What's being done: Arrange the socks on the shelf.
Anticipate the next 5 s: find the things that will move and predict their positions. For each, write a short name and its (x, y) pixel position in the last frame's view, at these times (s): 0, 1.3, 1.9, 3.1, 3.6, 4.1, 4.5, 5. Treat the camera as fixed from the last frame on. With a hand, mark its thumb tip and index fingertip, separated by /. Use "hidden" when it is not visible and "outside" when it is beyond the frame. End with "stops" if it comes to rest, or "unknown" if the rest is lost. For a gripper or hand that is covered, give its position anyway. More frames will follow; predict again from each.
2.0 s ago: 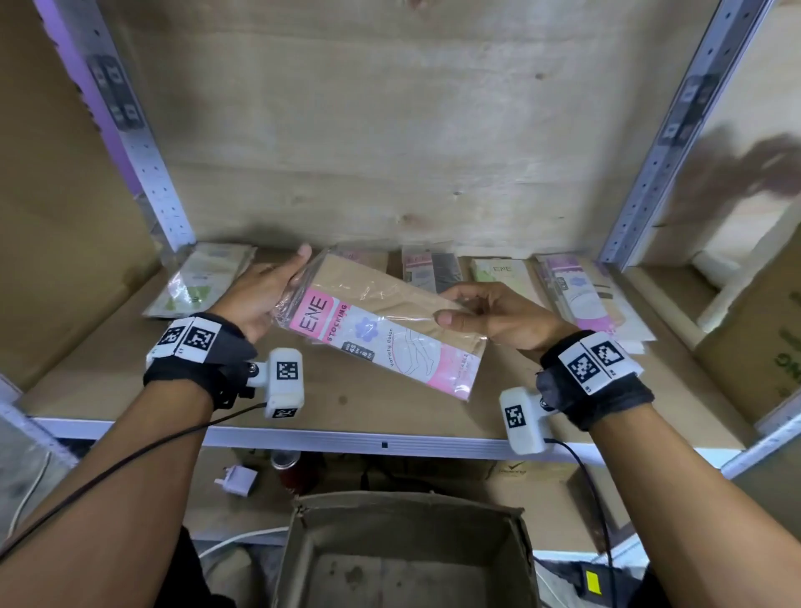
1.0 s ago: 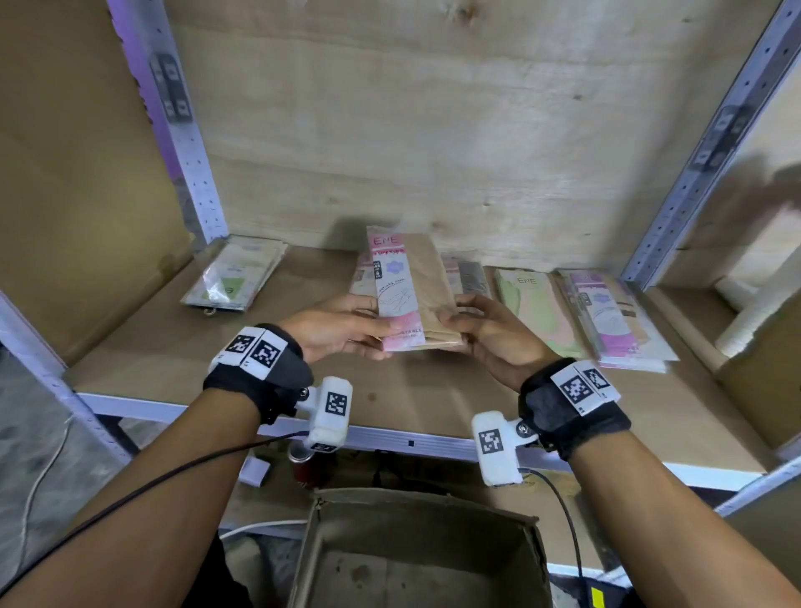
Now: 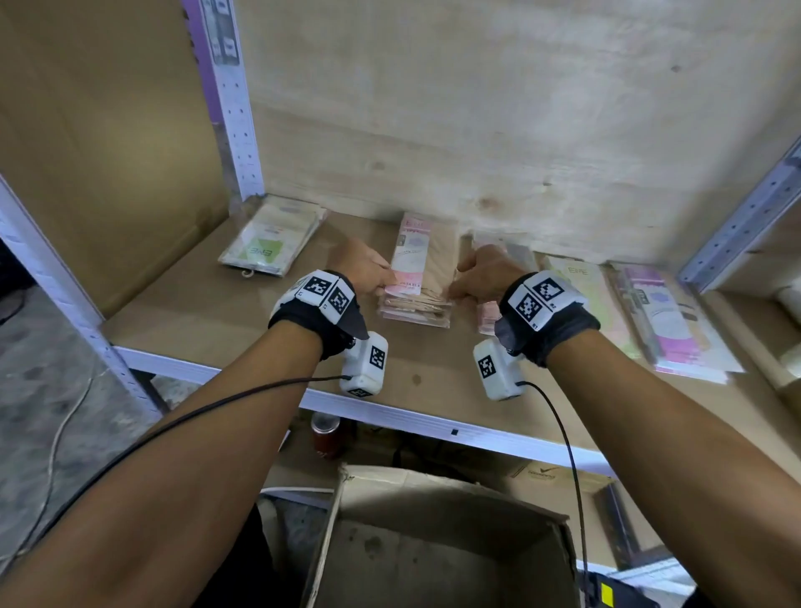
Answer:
green and lavender sock packet: (273, 234) (273, 231) (284, 225) (609, 263) (598, 300) (605, 303) (595, 297) (595, 297)
left hand: (399, 281)/(390, 274) (249, 250)/(247, 250) (247, 248)/(261, 219) (581, 302)/(575, 283) (569, 306)/(557, 288) (562, 300)/(555, 286) (494, 211)/(485, 208) (247, 245)/(237, 238)
right hand: (445, 297)/(457, 279) (293, 261)/(302, 251) (319, 214)/(313, 214) (617, 294)/(631, 288) (623, 332)/(637, 319) (633, 331)/(644, 318) (579, 284)/(575, 275) (341, 254)/(336, 249)

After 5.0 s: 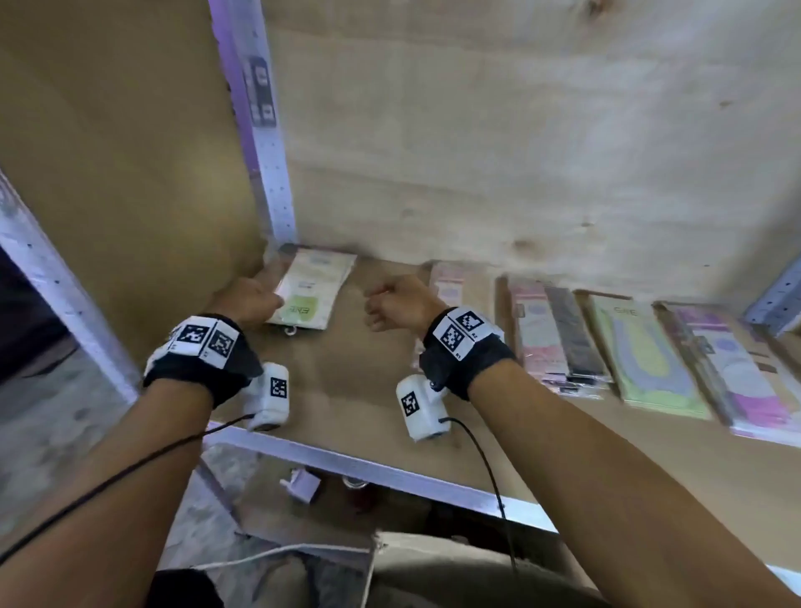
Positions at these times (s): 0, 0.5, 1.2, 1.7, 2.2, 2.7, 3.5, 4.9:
green and lavender sock packet: (310, 287) (316, 291) (445, 236) (579, 328) (571, 374) (580, 355) (666, 328) hidden
left hand: (280, 298)/(271, 290) (275, 319)/(277, 321) (439, 224)/(401, 236) (574, 262)/(561, 257) (545, 272)/(533, 303) (551, 254)/(547, 281) (639, 345)/(623, 334) (731, 333)/(718, 334)
right hand: (372, 306)/(368, 301) (334, 322)/(336, 304) (518, 234)/(509, 239) (625, 374)/(627, 390) (637, 408)/(610, 385) (648, 391)/(615, 372) (708, 378)/(714, 359) outside

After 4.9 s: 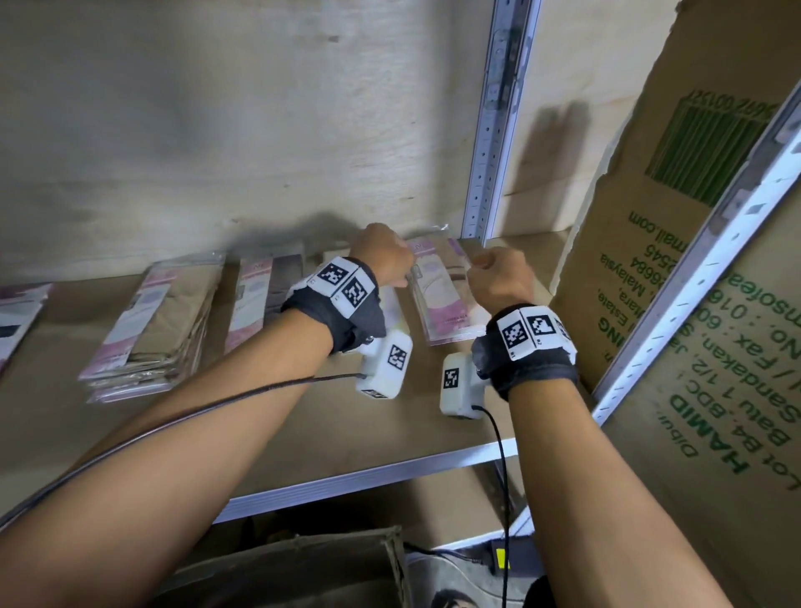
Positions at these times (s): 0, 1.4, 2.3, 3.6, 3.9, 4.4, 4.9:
black stocking packet with pink label: (18, 320) (18, 320) outside (129, 379) (155, 377) (202, 339) (189, 336)
left hand: (405, 258)/(405, 261) (211, 247)/(213, 248) outside (17, 298)/(14, 280) (56, 284)/(80, 334) (97, 248)/(109, 307) (110, 249)/(155, 289)
right hand: (476, 274)/(472, 261) (373, 282)/(357, 276) outside (184, 368)/(188, 355) (238, 363)/(213, 345) (294, 322)/(285, 312) (297, 319)/(294, 317)

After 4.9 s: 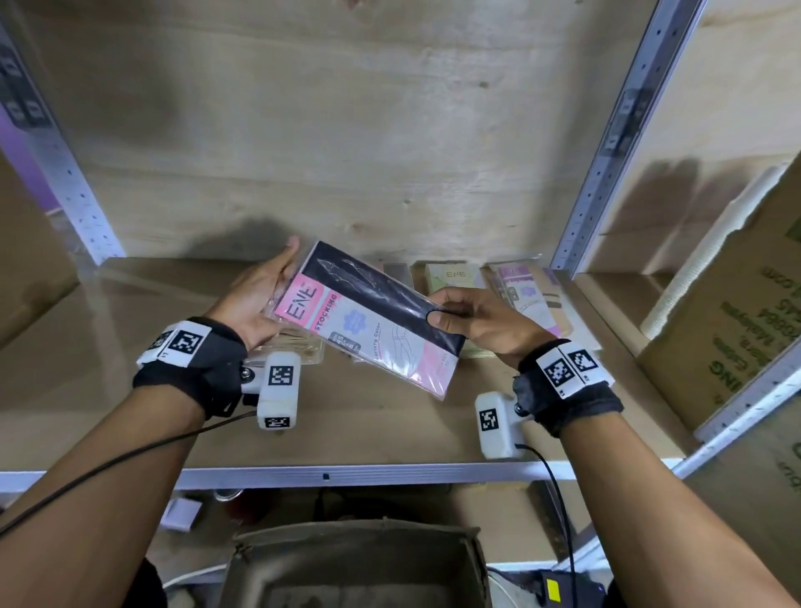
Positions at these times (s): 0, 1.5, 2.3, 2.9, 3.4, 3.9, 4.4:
beige stocking packet with pink label: (295, 341) (295, 341) (295, 341) (274, 301) (277, 299) (273, 293) (273, 293)
black stocking packet with pink label: (369, 318) (378, 299) (357, 293) (357, 293) (357, 293) (357, 293) (378, 292)
left hand: (301, 239)/(324, 276) (372, 321)/(352, 313) (267, 280)/(268, 300) (274, 292)/(274, 310) (266, 292)/(267, 313) (348, 259)/(333, 247) (391, 288)/(381, 291)
right hand: (431, 319)/(425, 317) (410, 309)/(419, 303) (337, 302)/(339, 287) (288, 340)/(299, 317) (288, 340)/(299, 318) (418, 278)/(413, 265) (415, 316)/(411, 332)

